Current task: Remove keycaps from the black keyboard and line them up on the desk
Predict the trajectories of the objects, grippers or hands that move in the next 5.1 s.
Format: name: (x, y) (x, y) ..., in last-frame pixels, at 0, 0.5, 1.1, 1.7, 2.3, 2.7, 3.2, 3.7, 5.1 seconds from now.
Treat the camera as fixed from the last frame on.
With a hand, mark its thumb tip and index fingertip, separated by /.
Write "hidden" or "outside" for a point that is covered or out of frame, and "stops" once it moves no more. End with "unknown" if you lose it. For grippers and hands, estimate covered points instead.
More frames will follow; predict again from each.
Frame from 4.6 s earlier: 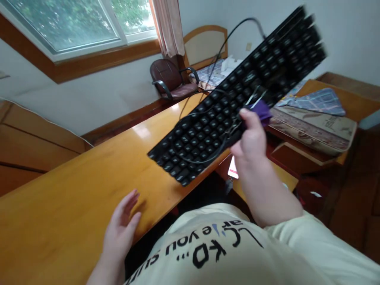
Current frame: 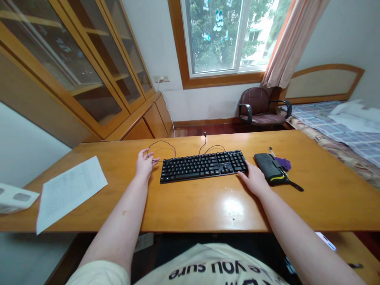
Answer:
black wired keyboard: (204, 166) (204, 166) (206, 165) (206, 165) (206, 165) (206, 165) (206, 165) (206, 165) (210, 157)
left hand: (153, 155)/(150, 149) (162, 154)/(162, 143) (187, 156)/(187, 156) (197, 152)/(197, 152) (197, 156)/(198, 153) (200, 157)/(199, 157) (202, 154)/(202, 155) (185, 149)/(185, 150) (176, 159)/(173, 152)

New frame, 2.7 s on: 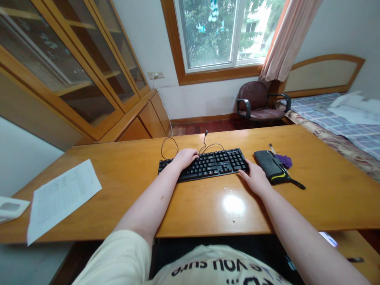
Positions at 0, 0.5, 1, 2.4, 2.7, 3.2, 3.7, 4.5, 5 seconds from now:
black wired keyboard: (204, 165) (204, 165) (204, 165) (208, 156) stops
left hand: (198, 157)/(197, 157) (200, 154)/(200, 155) (182, 150)/(182, 150) (173, 160)/(170, 153) (179, 164)/(174, 154) (210, 196)/(206, 177) unknown
right hand: (240, 169)/(245, 159) (240, 169)/(245, 159) (240, 169)/(245, 159) (238, 163)/(247, 151) (236, 163)/(244, 149) (218, 190)/(224, 171) unknown

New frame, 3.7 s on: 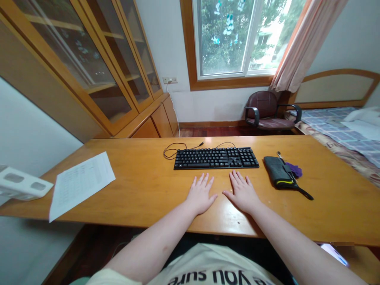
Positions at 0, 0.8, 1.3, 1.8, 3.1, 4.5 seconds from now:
black wired keyboard: (216, 158) (216, 158) (215, 158) (222, 160) (206, 172) (220, 181)

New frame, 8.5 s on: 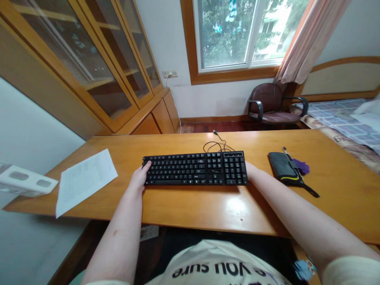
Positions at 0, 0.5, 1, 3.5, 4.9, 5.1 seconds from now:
black wired keyboard: (195, 169) (199, 169) (205, 166) (218, 163) stops
thin white brush: (289, 158) (289, 158) (289, 158) hidden (188, 155) (187, 155)
left hand: (151, 162)/(153, 166) (160, 161)/(159, 167) (164, 162)/(162, 162) (187, 176)/(180, 158) (182, 170)/(182, 162) (182, 170)/(182, 162)
right hand: (229, 161)/(227, 159) (248, 156)/(250, 152) (252, 158)/(254, 157) unknown

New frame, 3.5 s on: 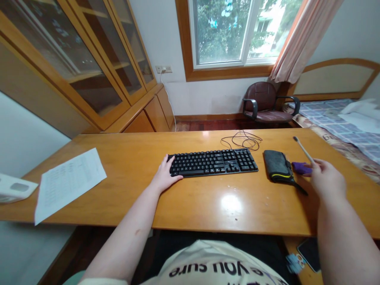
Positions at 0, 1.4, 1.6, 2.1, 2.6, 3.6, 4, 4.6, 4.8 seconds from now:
thin white brush: hidden (182, 154) (181, 154) (188, 154) (188, 155) (195, 155) (203, 154) (206, 154) (210, 154)
left hand: (181, 177)/(174, 157) (176, 170)/(175, 161) (176, 170)/(175, 161) (176, 170)/(175, 161) (177, 170)/(178, 160) (184, 174)/(185, 161) stops

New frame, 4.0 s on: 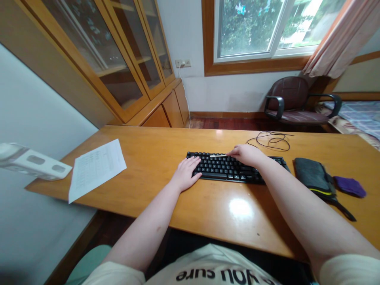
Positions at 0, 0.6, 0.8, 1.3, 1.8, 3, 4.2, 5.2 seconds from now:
thin white brush: (222, 155) (226, 155) (230, 155) (231, 155) (240, 156) (255, 157) (275, 156) (289, 154)
right hand: (231, 155)/(227, 155) (235, 155)/(231, 156) (240, 155)/(235, 156) (240, 154)/(238, 155) (249, 155)/(247, 157) (265, 156)/(262, 157) (285, 155)/(282, 157) (301, 154)/(299, 154)

